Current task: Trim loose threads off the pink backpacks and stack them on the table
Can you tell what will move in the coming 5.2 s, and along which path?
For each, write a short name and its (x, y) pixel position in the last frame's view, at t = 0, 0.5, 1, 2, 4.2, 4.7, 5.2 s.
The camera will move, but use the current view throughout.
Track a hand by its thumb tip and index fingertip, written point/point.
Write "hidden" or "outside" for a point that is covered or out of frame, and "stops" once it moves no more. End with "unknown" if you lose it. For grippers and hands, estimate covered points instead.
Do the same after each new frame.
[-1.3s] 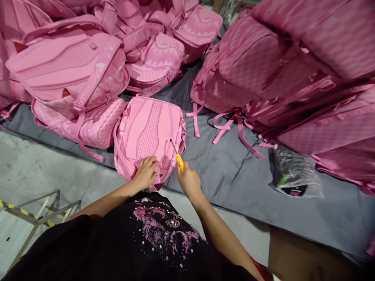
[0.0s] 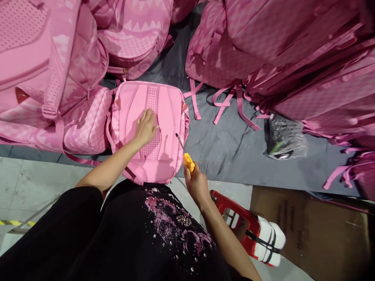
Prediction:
pink backpack with padded back panel: (149, 131) (150, 126) (150, 126) (150, 126) (153, 122) (148, 124) (148, 124)
orange air blow gun: (189, 162) (187, 164) (188, 159) (193, 159) (215, 138) (227, 124) (214, 126)
left hand: (156, 126)/(155, 112) (165, 113)/(158, 96) (165, 115)/(159, 97) (165, 115)/(159, 95) (182, 145)/(166, 135) (217, 152)/(212, 141) (199, 165)/(192, 153)
right hand: (185, 167)/(187, 163) (183, 167)/(184, 164) (184, 163)/(185, 161) (191, 157)/(188, 165) (216, 138)/(212, 133) (225, 130)/(221, 128) (215, 139)/(211, 132)

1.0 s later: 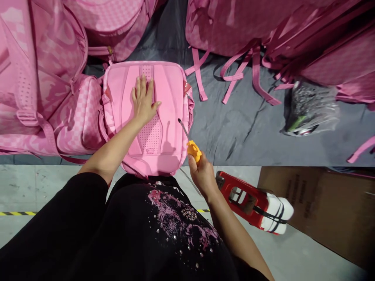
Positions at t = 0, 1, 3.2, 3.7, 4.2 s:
orange air blow gun: (194, 151) (199, 152) (225, 124) (240, 105) (224, 110)
left hand: (163, 102)/(154, 80) (164, 102)/(154, 78) (185, 135)/(167, 126) (227, 138)/(221, 126) (206, 154)/(198, 143)
right hand: (189, 156)/(190, 153) (197, 150)/(194, 158) (226, 124)/(221, 118) (238, 114)/(233, 110) (225, 126)/(219, 117)

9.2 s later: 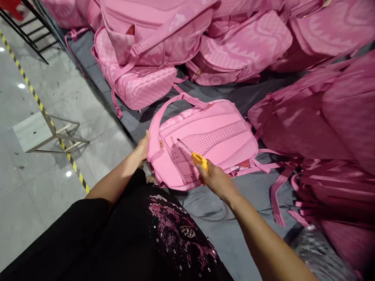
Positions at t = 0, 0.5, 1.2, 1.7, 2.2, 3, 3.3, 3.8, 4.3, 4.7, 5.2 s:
pink backpack with padded back panel: (202, 144) (199, 143) (200, 154) (200, 154) (200, 154) (200, 145) (197, 143) (198, 141) (199, 139) stops
orange air blow gun: (200, 162) (191, 184) (196, 209) (171, 221) (137, 157) (141, 146) (129, 158) (130, 147) (130, 145) stops
green pen with black tip: (293, 263) (293, 263) (293, 263) hidden hidden (206, 151) (196, 126) (191, 137) (190, 137) (189, 137) (193, 136)
left hand: (147, 130)/(162, 140) (168, 163)/(173, 153) (210, 234)/(199, 221) (199, 229)/(187, 218) (162, 169)/(159, 165) (157, 153)/(156, 147) (151, 156)/(147, 148) (151, 152)/(150, 147) stops
right hand: (196, 166)/(197, 168) (184, 181)/(188, 173) outside (304, 279)/outside unknown

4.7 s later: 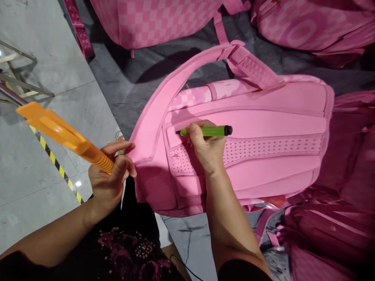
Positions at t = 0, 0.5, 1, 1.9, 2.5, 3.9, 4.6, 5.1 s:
orange air blow gun: (62, 133) (58, 130) (60, 128) (62, 128) (60, 128) (66, 129) (65, 123) (62, 122)
right hand: (190, 121)/(189, 131) (198, 119)/(195, 129) (191, 122)/(189, 131) (190, 122)/(188, 131) (186, 131)/(185, 133) (185, 132)/(183, 135) (189, 128)/(188, 132) (185, 129)/(185, 133)

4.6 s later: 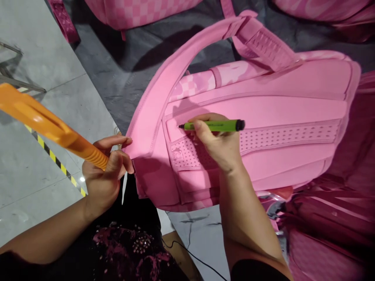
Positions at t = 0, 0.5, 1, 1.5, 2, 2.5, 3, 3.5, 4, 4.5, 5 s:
orange air blow gun: (42, 123) (39, 122) (39, 123) (40, 121) (43, 121) (48, 127) (44, 123) (43, 123) (48, 126) (49, 127) (48, 123)
green pen with black tip: (212, 126) (209, 126) (212, 126) (206, 128) (207, 128) (211, 128) (204, 138) (192, 151) (192, 149) (188, 151) (188, 149)
right hand: (191, 121)/(190, 125) (186, 122)/(186, 127) (189, 121)/(189, 126) (188, 120)/(188, 125) (188, 121)/(187, 127) (192, 122)/(190, 127) (187, 135)/(186, 127) (180, 147)/(182, 133) (178, 146)/(179, 133) (177, 146)/(175, 132) (178, 145)/(175, 131)

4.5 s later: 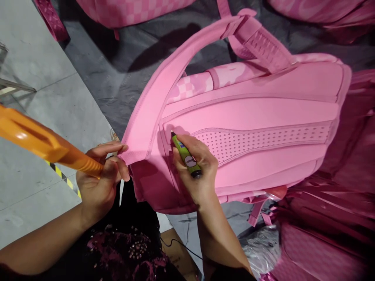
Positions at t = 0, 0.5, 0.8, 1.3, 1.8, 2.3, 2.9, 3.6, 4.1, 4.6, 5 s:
orange air blow gun: (35, 140) (34, 135) (31, 134) (35, 136) (39, 135) (46, 138) (46, 134) (41, 134) (43, 135) (39, 130) (40, 136)
green pen with black tip: (186, 155) (186, 152) (192, 153) (192, 147) (209, 137) (208, 126) (203, 130) (210, 123) (210, 122) (206, 129) (206, 131)
right hand: (175, 150)/(173, 136) (175, 148)/(173, 134) (178, 148)/(177, 136) (180, 144)/(180, 132) (188, 135)/(187, 128) (183, 130)/(182, 125) (183, 127)/(183, 126) (183, 125)/(184, 125) (184, 124)/(185, 126) (185, 128)/(183, 127) (184, 129)/(183, 128)

